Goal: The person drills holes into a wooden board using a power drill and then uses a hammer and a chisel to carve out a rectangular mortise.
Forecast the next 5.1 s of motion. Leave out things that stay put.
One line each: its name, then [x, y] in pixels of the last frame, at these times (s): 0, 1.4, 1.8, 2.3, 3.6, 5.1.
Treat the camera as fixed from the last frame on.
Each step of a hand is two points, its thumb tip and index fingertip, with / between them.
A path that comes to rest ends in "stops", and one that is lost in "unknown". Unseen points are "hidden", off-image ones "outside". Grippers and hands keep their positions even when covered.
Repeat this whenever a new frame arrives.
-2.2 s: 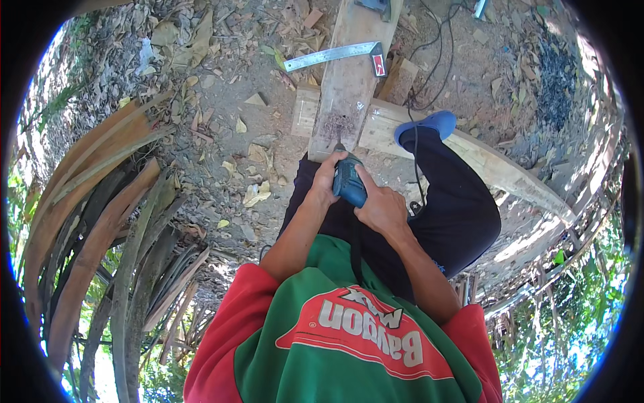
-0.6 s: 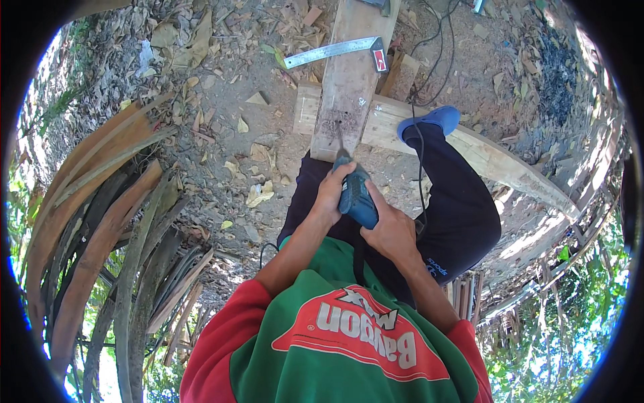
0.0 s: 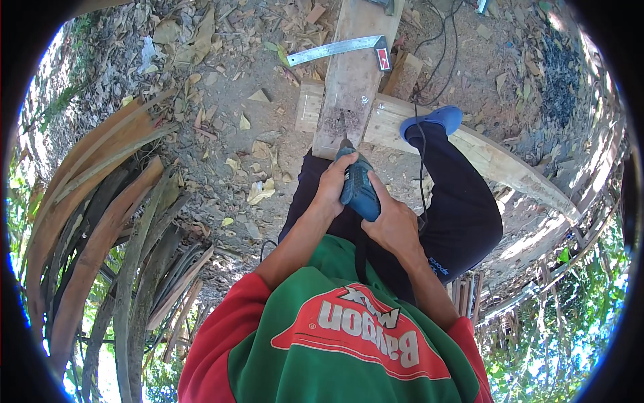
blue power drill: [358, 187] [355, 176] [358, 174] [357, 174] [357, 173] [354, 169]
left hand: [350, 155]/[358, 162] [355, 148]/[358, 153] [355, 146]/[359, 152] [352, 146]/[358, 152] [350, 147]/[359, 151] [349, 140]/[358, 146]
right hand: [369, 222]/[374, 173] [364, 212]/[372, 163] [368, 209]/[373, 161] [368, 208]/[371, 159] [372, 205]/[369, 157] [370, 200]/[366, 154]

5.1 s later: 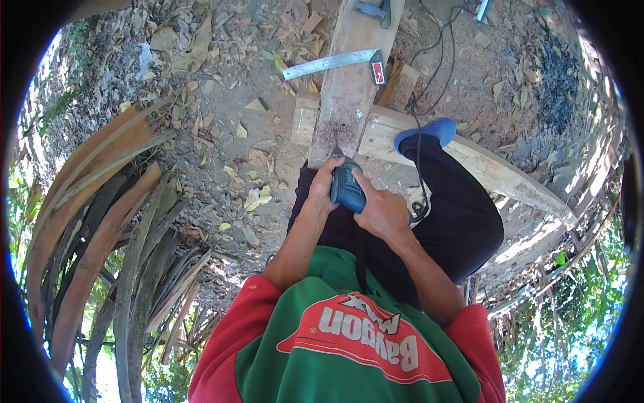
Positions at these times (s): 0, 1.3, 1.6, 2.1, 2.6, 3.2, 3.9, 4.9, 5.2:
blue power drill: [347, 185] [357, 213] [360, 210] [361, 208] [360, 208] [358, 202] [357, 195] stops
left hand: [342, 157]/[352, 162] [354, 184]/[357, 188] [356, 180]/[360, 183] [359, 177]/[361, 180] [356, 176]/[360, 180] [356, 172]/[360, 176] [353, 166]/[360, 173] stops
right hand: [362, 216]/[359, 172] [367, 247]/[375, 203] [367, 245]/[378, 199] [369, 242]/[379, 197] [368, 241]/[378, 197] [363, 236]/[376, 192] [366, 230]/[374, 186] stops

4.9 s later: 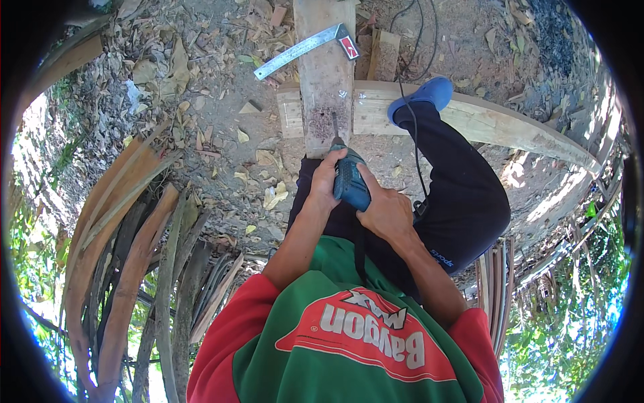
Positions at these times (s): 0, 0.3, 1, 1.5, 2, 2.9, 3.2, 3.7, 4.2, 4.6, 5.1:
blue power drill: [350, 179] [351, 178] [350, 179] [351, 175] [352, 174] [351, 173] [352, 169] [353, 174] [430, 187] hidden [474, 25]
right hand: [361, 213]/[363, 165] [361, 213]/[364, 166] [360, 213]/[364, 165] [367, 207]/[363, 161] [367, 207]/[361, 159] [366, 205]/[360, 159] [371, 194]/[359, 155] [368, 211]/[364, 163] [421, 205]/[425, 141] unknown

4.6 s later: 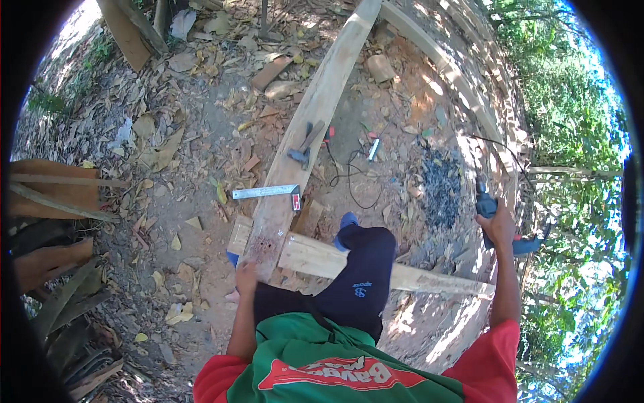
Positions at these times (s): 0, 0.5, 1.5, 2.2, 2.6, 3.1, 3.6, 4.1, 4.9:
blue power drill: [487, 212] [372, 200] [356, 206] stops
metal try square with red label: [272, 190] [272, 190] [272, 190] [272, 190] [272, 190] [272, 190] [272, 190] [264, 189] [291, 179]
left hand: [253, 264]/[247, 262] [276, 333]/[277, 339] [303, 314]/[294, 333] [284, 317]/[278, 337] [264, 304]/[260, 324] [291, 293]/[279, 299] [319, 289]/[317, 294] [308, 242]/[301, 243] [298, 195]/[301, 203]
right hand: [476, 217]/[493, 198] [368, 200]/[378, 193] [346, 209]/[347, 210] [270, 193]/[267, 183] [294, 189]/[288, 181] [316, 254]/[311, 248] [320, 256]/[318, 251] [285, 200]/[292, 204] [306, 204]/[306, 212]

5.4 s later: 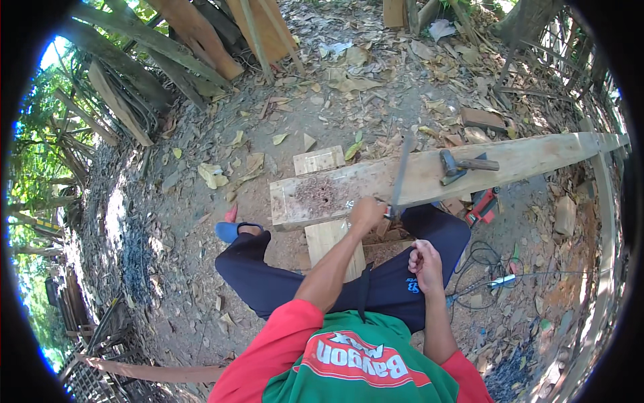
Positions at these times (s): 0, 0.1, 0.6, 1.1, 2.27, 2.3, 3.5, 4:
metal try square with red label: [399, 176] [375, 179] [232, 183] [383, 188] [495, 239] [502, 240] hidden hidden
left hand: [382, 206]/[371, 210] [358, 211]/[347, 215] [234, 201]/[228, 205] [369, 216]/[362, 222] [412, 252]/[410, 259] [403, 252]/[402, 258] [350, 276]/[343, 276] [352, 272]/[345, 270]
right hand: [419, 242]/[415, 246] [414, 240]/[411, 244] [402, 240]/[400, 243] [399, 244]/[398, 248] [471, 259]/[471, 253] [474, 258]/[475, 253] [413, 299]/[408, 302] [412, 287]/[409, 290]

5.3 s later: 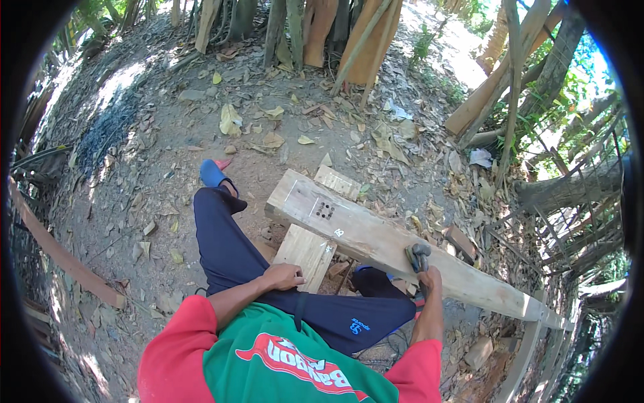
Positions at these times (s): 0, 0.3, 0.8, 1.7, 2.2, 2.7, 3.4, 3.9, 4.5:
hammer with wooden handle: [424, 266] [404, 269] [294, 273] [310, 271] [310, 270] [310, 270] [310, 269] [310, 269] [372, 223]
dark-handled chisel: [414, 262] [394, 261] [272, 261] [322, 171] [340, 183] [340, 185] [339, 184] [338, 185] [331, 186]
left hand: [304, 281]/[297, 278] [307, 278]/[301, 275] [275, 242]/[283, 251] [340, 186]/[333, 184] [361, 197]/[352, 193] [358, 198]/[351, 194] [359, 198]/[353, 193] [358, 199]/[351, 193] [350, 203]/[345, 196]
right hand: [418, 276]/[423, 274] [400, 270]/[401, 274] [285, 274]/[287, 272] [304, 284]/[317, 282] [303, 283]/[316, 281] [303, 283]/[316, 282] [304, 283]/[316, 282] [305, 284]/[317, 281] [373, 234]/[383, 226]

